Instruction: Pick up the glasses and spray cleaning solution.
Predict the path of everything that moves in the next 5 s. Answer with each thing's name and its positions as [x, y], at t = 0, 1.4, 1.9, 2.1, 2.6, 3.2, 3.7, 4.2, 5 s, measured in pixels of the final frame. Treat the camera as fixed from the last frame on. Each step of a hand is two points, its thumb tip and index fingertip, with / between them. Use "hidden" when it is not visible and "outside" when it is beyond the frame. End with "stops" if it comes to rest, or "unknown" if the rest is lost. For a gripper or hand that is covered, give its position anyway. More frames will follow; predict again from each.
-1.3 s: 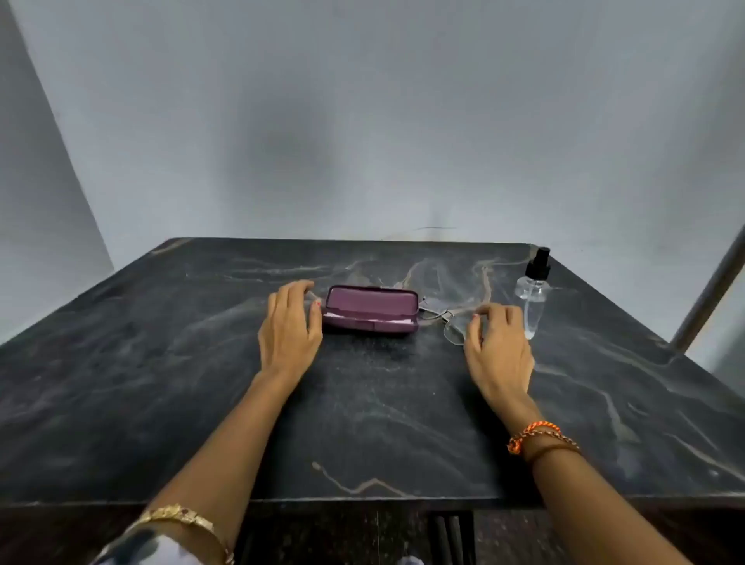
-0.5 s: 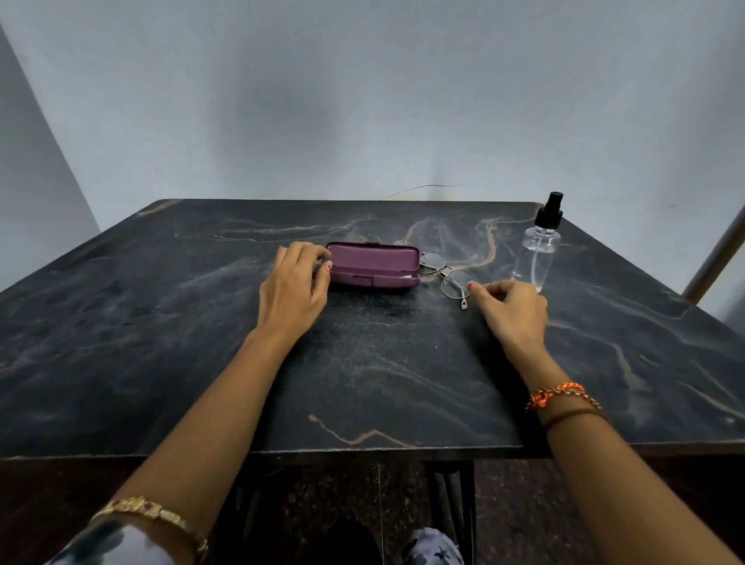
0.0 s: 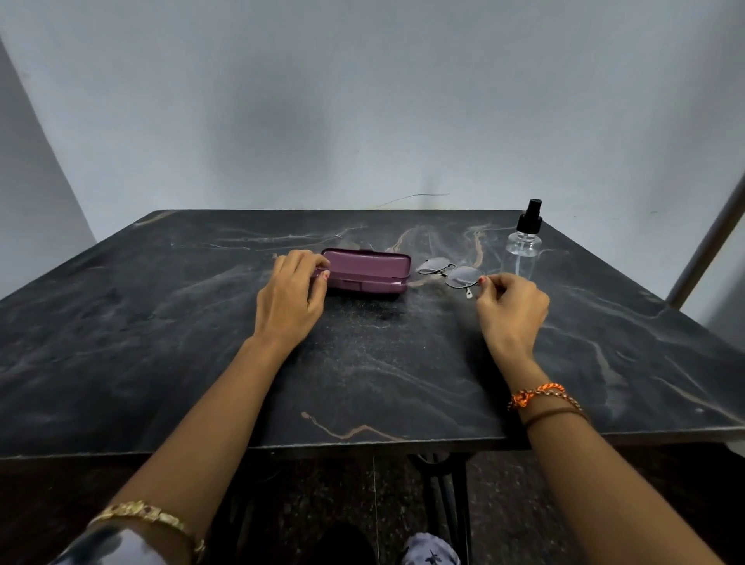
metal-framed glasses: [449, 273] [416, 194] [424, 194] [428, 193] [442, 200] [444, 205] [447, 205] [432, 195] [428, 195]
clear spray bottle with black nozzle: [524, 248] [524, 248] [524, 248] [524, 248] [524, 248] [524, 248] [524, 248] [524, 248] [515, 229]
left hand: [321, 271]/[324, 263] [353, 184]/[360, 183] [360, 183]/[366, 182] [363, 181]/[371, 182] [378, 208]/[376, 189] [379, 212]/[367, 183] [383, 211]/[369, 184] [372, 208]/[352, 182] [369, 207]/[351, 184]
right hand: [489, 274]/[482, 284] [474, 198]/[465, 200] [484, 190]/[477, 198] [488, 189]/[485, 195] [508, 192]/[495, 190] [507, 196]/[498, 192] [515, 194]/[516, 187] [490, 238]/[540, 196] [488, 238]/[538, 168]

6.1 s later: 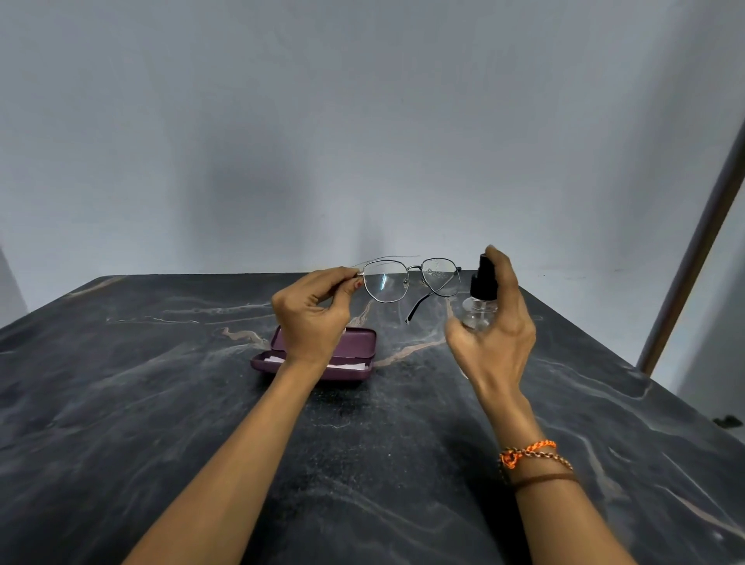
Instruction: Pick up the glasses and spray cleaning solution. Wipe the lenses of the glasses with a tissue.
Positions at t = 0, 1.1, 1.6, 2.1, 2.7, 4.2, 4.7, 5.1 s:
metal-framed glasses: [414, 273] [414, 271] [408, 266] [405, 264] [310, 235] [265, 275] [267, 278] [258, 269]
clear spray bottle with black nozzle: [477, 310] [460, 321] [502, 325] [499, 322] [493, 333] stops
white tissue: [335, 366] [335, 366] [335, 366] [335, 366] [335, 366] [280, 368] [282, 353] [306, 331]
purple glasses case: [343, 355] [343, 355] [343, 355] [343, 355] [343, 355] [343, 355] [314, 361] [307, 355]
left hand: [359, 278]/[350, 266] [356, 277]/[350, 267] [347, 274]/[339, 262] [340, 271]/[324, 250] [242, 254]/[219, 232] [194, 289]/[172, 271] [195, 288]/[175, 269] [183, 283]/[157, 262]
right hand: [454, 317]/[486, 244] [434, 322]/[473, 255] [482, 332]/[513, 298] [475, 332]/[515, 296] [444, 317]/[462, 299] [344, 361]/[334, 370] [333, 350]/[332, 355] [335, 316]/[335, 310]

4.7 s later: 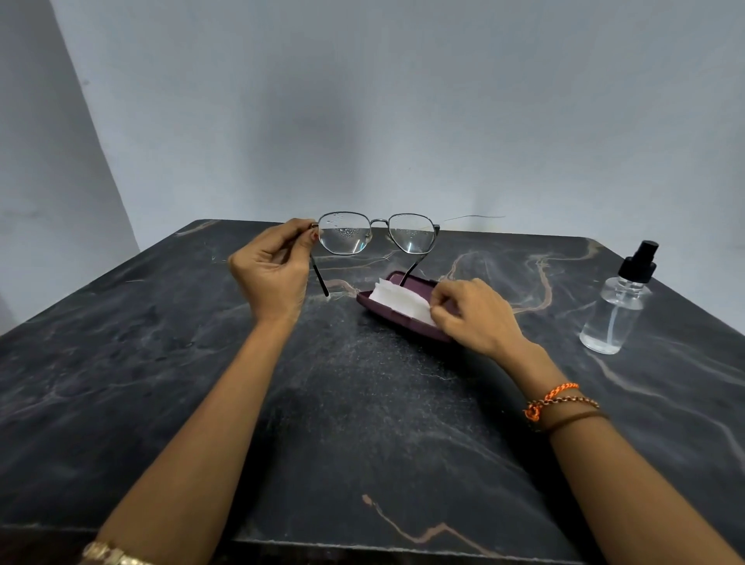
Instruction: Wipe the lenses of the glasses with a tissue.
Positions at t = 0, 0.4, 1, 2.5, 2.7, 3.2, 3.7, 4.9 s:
metal-framed glasses: [380, 227] [372, 217] [389, 225] [439, 239] [443, 241] [438, 247] [434, 248] [439, 239]
white tissue: [404, 302] [437, 281] [467, 253] [479, 226] [484, 226] [480, 239] [479, 245] [494, 225]
left hand: [313, 232]/[296, 212] [303, 226]/[281, 204] [319, 226]/[302, 203] [370, 240]/[363, 230] [372, 244]/[368, 235] [374, 247]/[370, 234] [366, 241]/[362, 230] [367, 247]/[367, 237]
right hand: [435, 305]/[433, 310] [443, 270]/[444, 265] [456, 249]/[452, 243] [469, 237]/[460, 229] [476, 233]/[466, 230] [456, 248]/[464, 229] [460, 242]/[459, 238] [477, 230]/[473, 227]

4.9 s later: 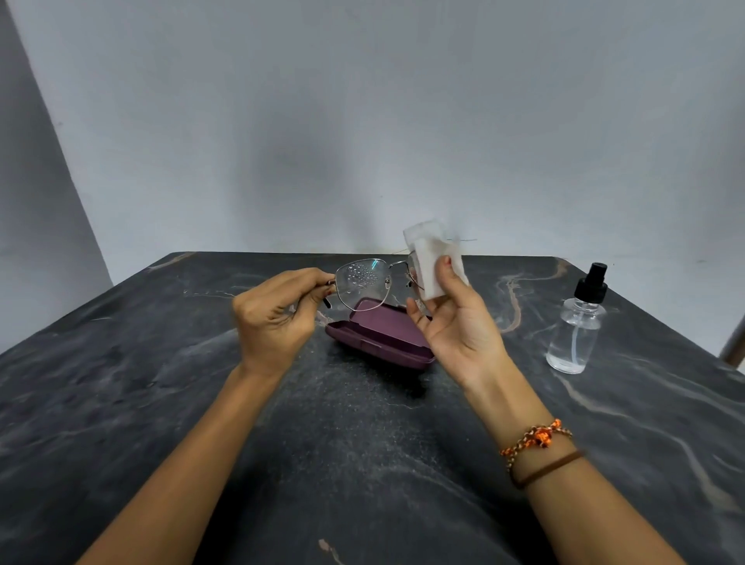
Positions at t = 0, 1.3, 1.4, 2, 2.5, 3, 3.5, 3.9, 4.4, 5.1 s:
metal-framed glasses: [397, 269] [405, 279] [401, 281] [397, 283] [403, 282] [392, 276] [406, 284] [405, 286] [408, 283] [406, 276]
white tissue: [434, 259] [437, 269] [433, 275] [430, 279] [434, 274] [431, 277] [437, 276] [433, 277] [440, 276] [441, 272]
left hand: [327, 279]/[326, 270] [336, 291]/[338, 281] [331, 285]/[331, 275] [327, 285]/[328, 275] [332, 290]/[336, 281] [317, 280]/[320, 268] [336, 294]/[340, 283] [336, 292]/[338, 283] stops
right hand: [434, 259]/[429, 256] [435, 265]/[431, 264] [427, 268]/[424, 268] [423, 270]/[420, 272] [426, 267]/[424, 268] [425, 272]/[426, 270] [429, 267]/[427, 267] [423, 269]/[421, 273] [430, 268]/[431, 266] [434, 263]/[437, 254]

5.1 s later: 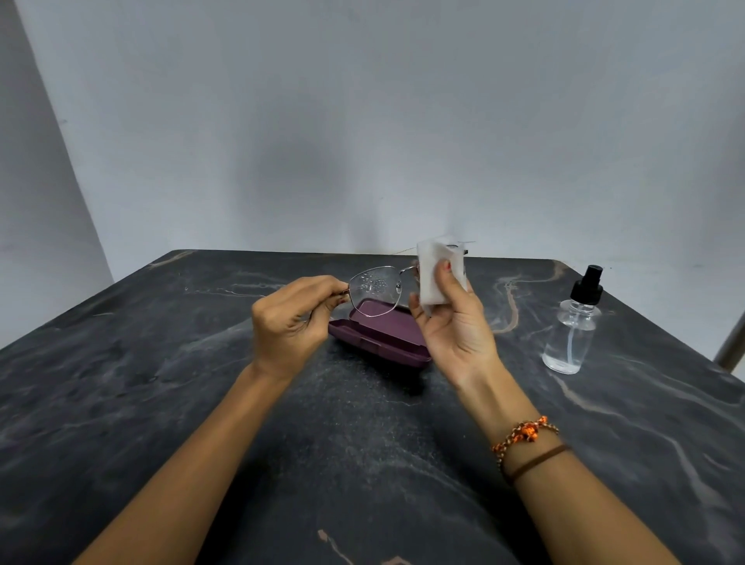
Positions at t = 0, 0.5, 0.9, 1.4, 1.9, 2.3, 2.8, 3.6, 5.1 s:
metal-framed glasses: [406, 275] [408, 288] [401, 287] [398, 282] [402, 281] [400, 281] [391, 271] [324, 214] [412, 273]
white tissue: [440, 271] [437, 280] [432, 283] [432, 281] [440, 284] [440, 281] [434, 282] [403, 295] [393, 301]
left hand: [341, 288]/[341, 283] [341, 294]/[345, 284] [334, 284]/[336, 278] [329, 283]/[332, 276] [338, 287]/[338, 282] [331, 285]/[334, 280] [318, 280]/[324, 274] [274, 252]/[257, 231] [349, 298]/[352, 290]
right hand: [433, 263]/[437, 254] [426, 270]/[431, 265] [425, 271]/[430, 273] [424, 269]/[419, 267] [429, 274]/[434, 269] [429, 267]/[431, 268] [425, 273]/[427, 260] [409, 285]/[396, 277] [395, 280]/[381, 273]

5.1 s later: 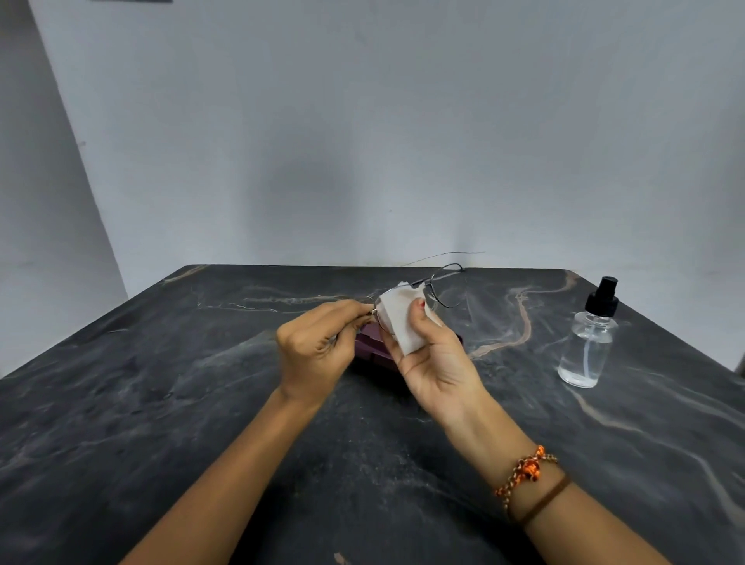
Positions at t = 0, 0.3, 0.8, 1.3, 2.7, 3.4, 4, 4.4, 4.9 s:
metal-framed glasses: [424, 288] [431, 303] [435, 298] [436, 289] [429, 275] [434, 297] [437, 288] [433, 288] [433, 284]
white tissue: [405, 316] [395, 310] [406, 305] [404, 297] [402, 302] [398, 306] [409, 296] [399, 303] [409, 307]
right hand: [406, 294]/[393, 288] [399, 299]/[390, 292] [410, 290]/[404, 289] [399, 299]/[406, 285] [393, 303]/[401, 279] [392, 299]/[389, 286] [402, 297]/[403, 284] [391, 299]/[395, 281] [403, 299]/[406, 295]

